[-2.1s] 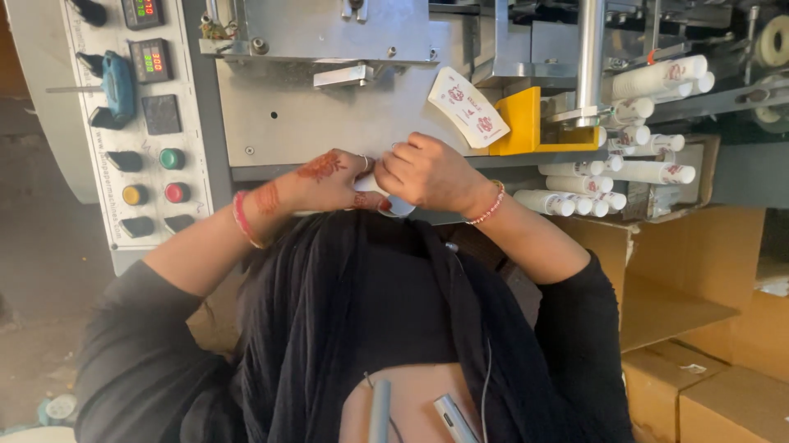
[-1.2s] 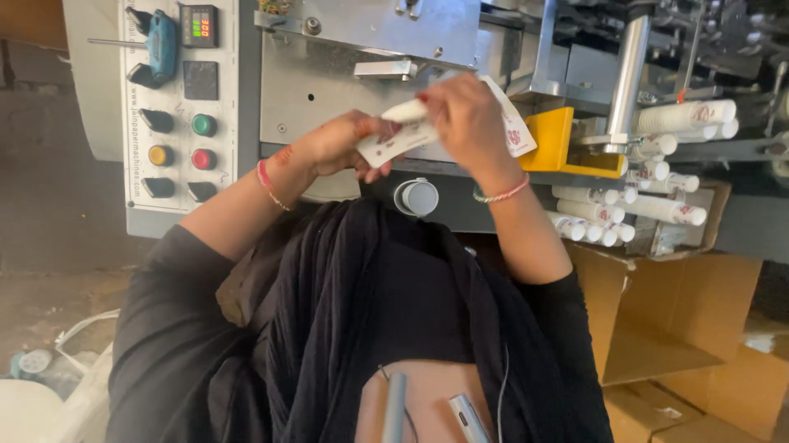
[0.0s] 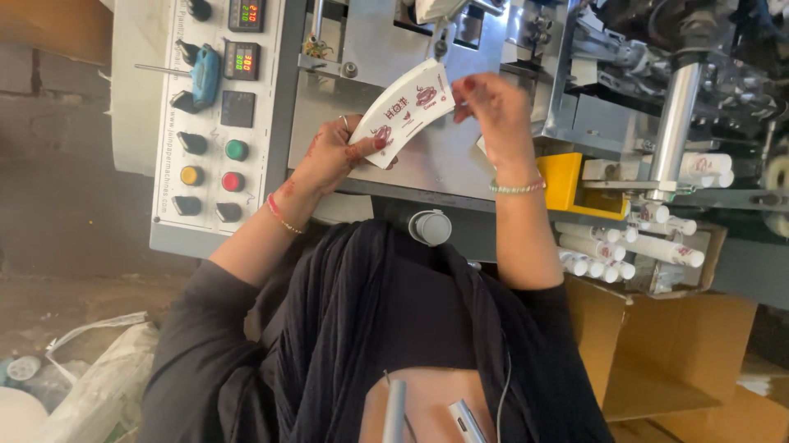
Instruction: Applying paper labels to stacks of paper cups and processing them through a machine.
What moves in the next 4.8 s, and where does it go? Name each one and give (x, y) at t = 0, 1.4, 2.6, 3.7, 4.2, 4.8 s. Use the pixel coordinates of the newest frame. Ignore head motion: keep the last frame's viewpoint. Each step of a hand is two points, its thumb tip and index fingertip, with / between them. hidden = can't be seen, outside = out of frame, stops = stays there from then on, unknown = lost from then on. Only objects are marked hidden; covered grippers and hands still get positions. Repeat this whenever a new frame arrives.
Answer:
bundle of printed paper cup blanks: (404, 112) (406, 120) (394, 122) (414, 130) hidden hidden
left hand: (384, 142)/(388, 134) (382, 149)/(387, 139) (369, 147)/(373, 142) (384, 139)/(373, 127) (373, 147)/(366, 142) (386, 106)/(378, 108)
right hand: (467, 84)/(454, 86) (557, 94)/(559, 96) outside (445, 140)/(439, 118) unknown

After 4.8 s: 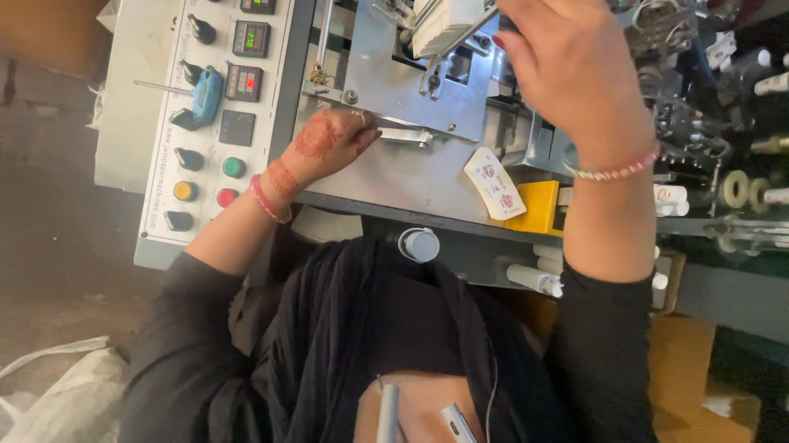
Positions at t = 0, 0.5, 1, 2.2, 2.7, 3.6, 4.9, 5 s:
small bundle of printed paper cup blanks: hidden hidden (499, 178) (418, 229) (428, 199) (402, 178) (411, 182) (406, 176)
left hand: (377, 133)/(370, 134) (454, 29)/(433, 33) (444, 190)/(434, 195) (406, 234)/(411, 226) (409, 190)/(409, 179) (422, 233)/(418, 228) (411, 187)/(403, 158) (393, 201)/(392, 153)
right hand: (503, 50)/(509, 28) (481, 189)/(492, 171) (491, 198)/(502, 190) (428, 244)/(429, 236) (462, 190)/(463, 187) (457, 242)/(465, 212) (422, 177)/(420, 158) (408, 176)/(416, 155)

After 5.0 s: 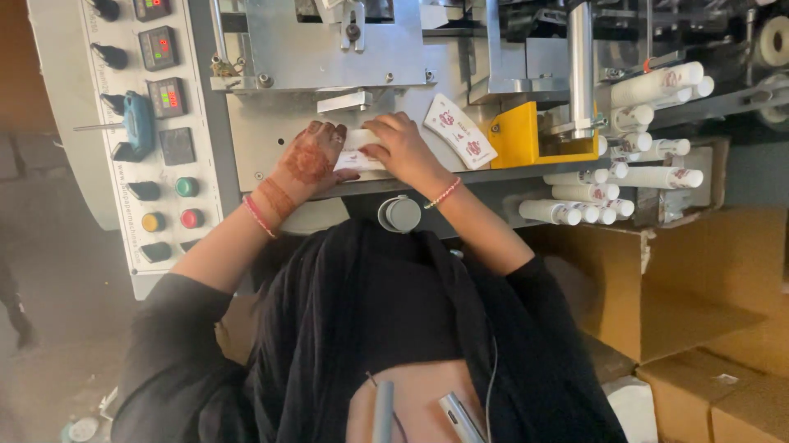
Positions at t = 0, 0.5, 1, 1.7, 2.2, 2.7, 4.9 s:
stack of printed paper cup blanks: (460, 130) (451, 127) (409, 196) (384, 210) (364, 153) (358, 157) hidden
small bundle of printed paper cup blanks: (357, 153) (371, 148) (348, 154) (348, 154) (354, 170) (359, 182) hidden
left hand: (359, 181)/(342, 131) (359, 153)/(360, 143) (389, 212)/(388, 199) (393, 229)/(383, 208) (364, 174)/(364, 175) (349, 180)/(340, 136) (247, 114)/(257, 121)
right hand: (364, 150)/(365, 126) (444, 144)/(461, 140) (415, 210)/(414, 177) (380, 207)/(406, 192) (356, 178)/(368, 135) (365, 178)/(369, 137) outside

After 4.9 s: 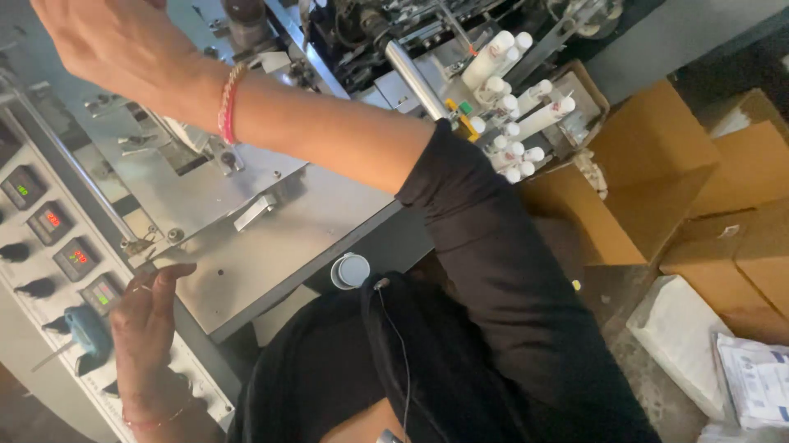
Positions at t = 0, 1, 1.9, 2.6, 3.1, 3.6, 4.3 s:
thin grey plastic strap: hidden hidden hidden outside (590, 130) (538, 78) hidden
left hand: (170, 269)/(184, 268) (171, 119)/(163, 117) unknown
right hand: (102, 13)/(107, 8) (343, 247)/(337, 233) outside (723, 203)/(725, 199) (609, 153)/(606, 148) (541, 89)/(536, 83) (517, 178)/(519, 174)

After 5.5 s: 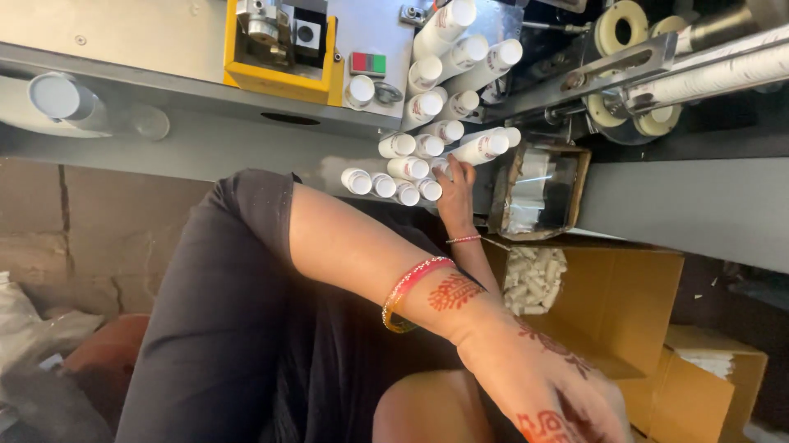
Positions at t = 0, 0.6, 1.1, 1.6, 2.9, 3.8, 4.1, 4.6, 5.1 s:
clear plastic bottle with white cap: (68, 101) (68, 101) (68, 101) (68, 101) (68, 101) (105, 111) (173, 109) (113, 112) (113, 112)
stack of white paper cups: (441, 166) (469, 163) stops
stack of white paper cups: (715, 70) (715, 70) (708, 85) hidden (339, 163) (282, 161) stops
thick stack of paper cup blanks: (31, 113) (31, 113) (31, 113) (31, 113) (31, 113) (31, 113) (31, 113) outside (72, 122)
left hand: outside outside/(550, 426) (367, 209)/(375, 212) (291, 160)/(322, 170) (325, 151)/(325, 149) (170, 142)/(154, 132) (195, 143)/(183, 133) outside (57, 110)/(57, 117)
right hand: (440, 184)/(435, 168) (466, 179)/(462, 169) (691, 93)/(719, 83) unknown

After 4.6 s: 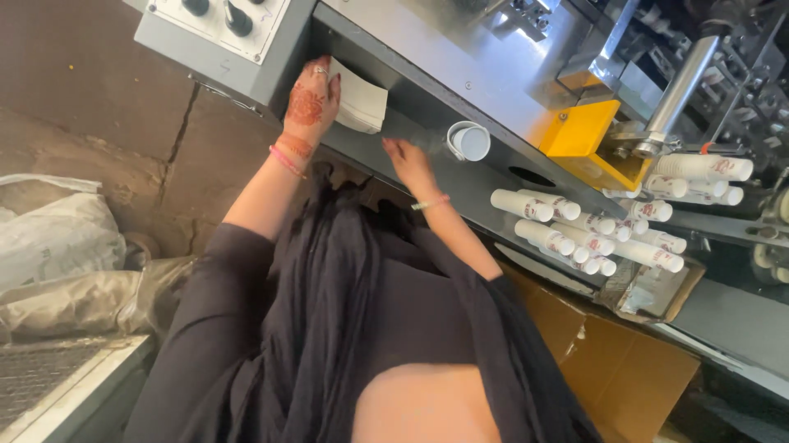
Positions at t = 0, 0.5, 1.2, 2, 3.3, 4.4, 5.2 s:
thick stack of paper cup blanks: (355, 98) (345, 109) (367, 162) (516, 76) (544, 55) stops
thin bundle of printed paper cup blanks: hidden hidden hidden hidden (487, 77) (409, 99) (426, 37)
left hand: (339, 79)/(332, 63) (327, 91)/(306, 90) (345, 126)/(353, 134) (514, 49)/(511, 32) (486, 83)/(482, 90) (404, 111)/(407, 95) (429, 7)/(422, 2)
right hand: (387, 144)/(389, 145) (366, 127)/(375, 131) (380, 183)/(390, 160) (522, 153)/(529, 141) (494, 105)/(516, 89) (428, 56)/(444, 79) (527, 73)/(551, 54)

